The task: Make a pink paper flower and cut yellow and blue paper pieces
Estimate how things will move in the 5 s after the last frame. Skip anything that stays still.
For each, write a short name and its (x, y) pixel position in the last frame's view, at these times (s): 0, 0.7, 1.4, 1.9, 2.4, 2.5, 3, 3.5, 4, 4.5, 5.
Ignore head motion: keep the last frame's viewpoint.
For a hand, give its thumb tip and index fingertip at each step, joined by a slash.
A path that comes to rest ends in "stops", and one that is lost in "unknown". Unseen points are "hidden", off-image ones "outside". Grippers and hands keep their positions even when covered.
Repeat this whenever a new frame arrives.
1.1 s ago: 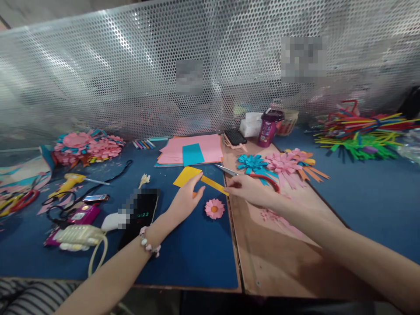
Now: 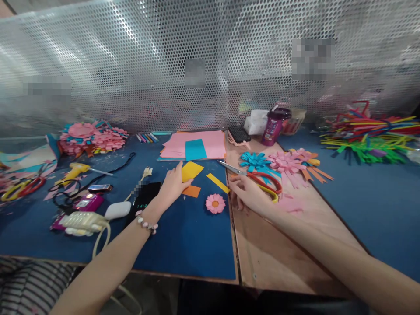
yellow paper rectangle: (191, 171) (211, 174) (213, 173) (197, 161) (190, 161) (191, 162) (189, 161) (187, 162) (174, 163) (179, 166) (184, 167)
yellow paper strip: (219, 183) (223, 186) (226, 188) (218, 183) (222, 182) (224, 180) (208, 252) (219, 230) (215, 214) stops
small pink paper flower: (215, 204) (215, 204) (215, 204) (215, 204) (215, 204) (215, 204) (215, 204) (215, 204) (213, 191) stops
left hand: (192, 179)/(184, 162) (205, 186)/(208, 165) (200, 175)/(197, 166) (187, 167)/(186, 165) (184, 169)/(184, 165) (185, 169)/(184, 165) (181, 169)/(180, 166) (179, 170)/(178, 167) (172, 174)/(173, 170) (176, 175)/(178, 172) (180, 175)/(182, 173)
right hand: (229, 185)/(231, 184) (234, 175)/(234, 182) (233, 178)/(233, 188) (228, 190)/(228, 188) (226, 188)/(231, 192) (227, 187)/(231, 194) (210, 260)/(213, 268) (224, 240)/(223, 246) (215, 219)/(216, 225) (216, 214)/(219, 223) (215, 214)/(218, 222)

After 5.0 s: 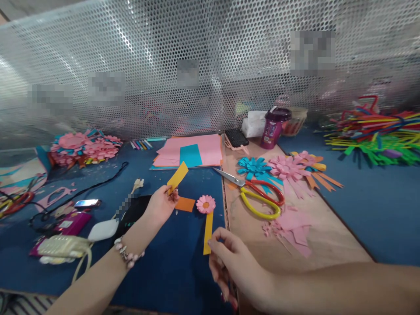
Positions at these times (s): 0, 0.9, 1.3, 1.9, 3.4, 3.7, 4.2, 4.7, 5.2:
right hand: (206, 237)/(211, 245) (206, 237)/(211, 245) (206, 238)/(211, 244) (206, 239)/(211, 245) (204, 246)/(208, 254) (203, 246)/(208, 254) (203, 248)/(209, 257) (206, 241)/(212, 250) (205, 251)/(211, 259)

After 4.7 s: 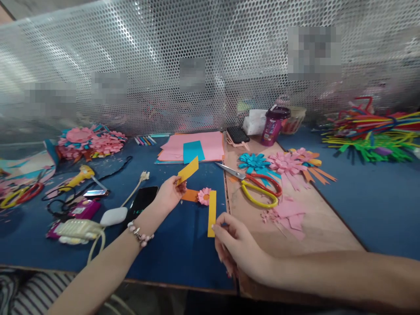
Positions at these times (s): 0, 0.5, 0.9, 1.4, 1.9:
yellow paper strip: (212, 214) (209, 219) (203, 234) (199, 237) (200, 232)
right hand: (211, 223)/(216, 231) (210, 231)/(215, 239) (202, 248)/(210, 254) (200, 259)/(212, 260) (202, 244)/(207, 249)

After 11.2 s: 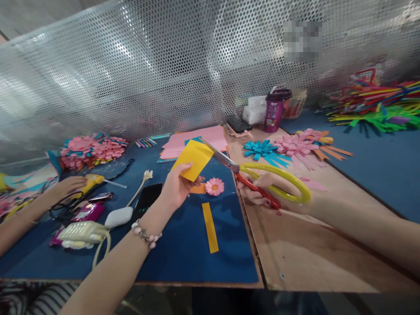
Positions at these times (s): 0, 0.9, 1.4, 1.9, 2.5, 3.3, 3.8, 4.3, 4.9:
yellow paper rectangle: (193, 159) (182, 164) (186, 172) stops
yellow paper strip: (210, 227) (210, 227) (210, 227) (210, 225) (203, 203) (197, 171) (197, 174) (197, 174) (199, 171)
scissors with red and yellow handles: hidden (239, 167) (248, 161) stops
left hand: (194, 164)/(196, 161) (189, 165)/(186, 160) (212, 213)/(207, 196) (221, 251)/(209, 203) (216, 219)/(212, 192) (209, 176)/(205, 160) (208, 178)/(204, 159) (208, 179)/(205, 162) (208, 177)/(198, 162)

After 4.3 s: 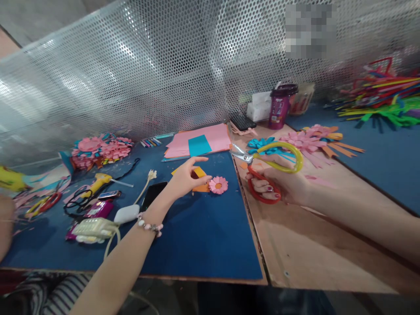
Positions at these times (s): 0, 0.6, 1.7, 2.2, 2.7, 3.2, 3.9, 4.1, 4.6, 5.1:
yellow paper strip: (200, 172) (202, 169) (203, 167) (201, 173) (202, 172) (203, 170) (202, 163) (206, 166) (206, 173) (209, 174)
scissors with red and yellow handles: (252, 161) (252, 161) (253, 161) (252, 161) (252, 162) (252, 161) (256, 162) (253, 162) (248, 169) (252, 167)
left hand: (211, 178)/(208, 161) (211, 175)/(201, 161) (208, 175)/(207, 162) (204, 169)/(203, 168) (204, 168)/(203, 168) (204, 168)/(203, 159) (200, 166)/(199, 151) (205, 171)/(205, 155) (217, 182)/(221, 171) (215, 180)/(221, 188)
right hand: (255, 166)/(252, 177) (256, 173)/(254, 178) (257, 165)/(254, 177) (259, 160)/(254, 177) (257, 169)/(254, 178) (259, 160)/(254, 178) (266, 177)/(259, 178) (260, 185)/(249, 180) (248, 189)/(240, 189) (252, 167)/(249, 184)

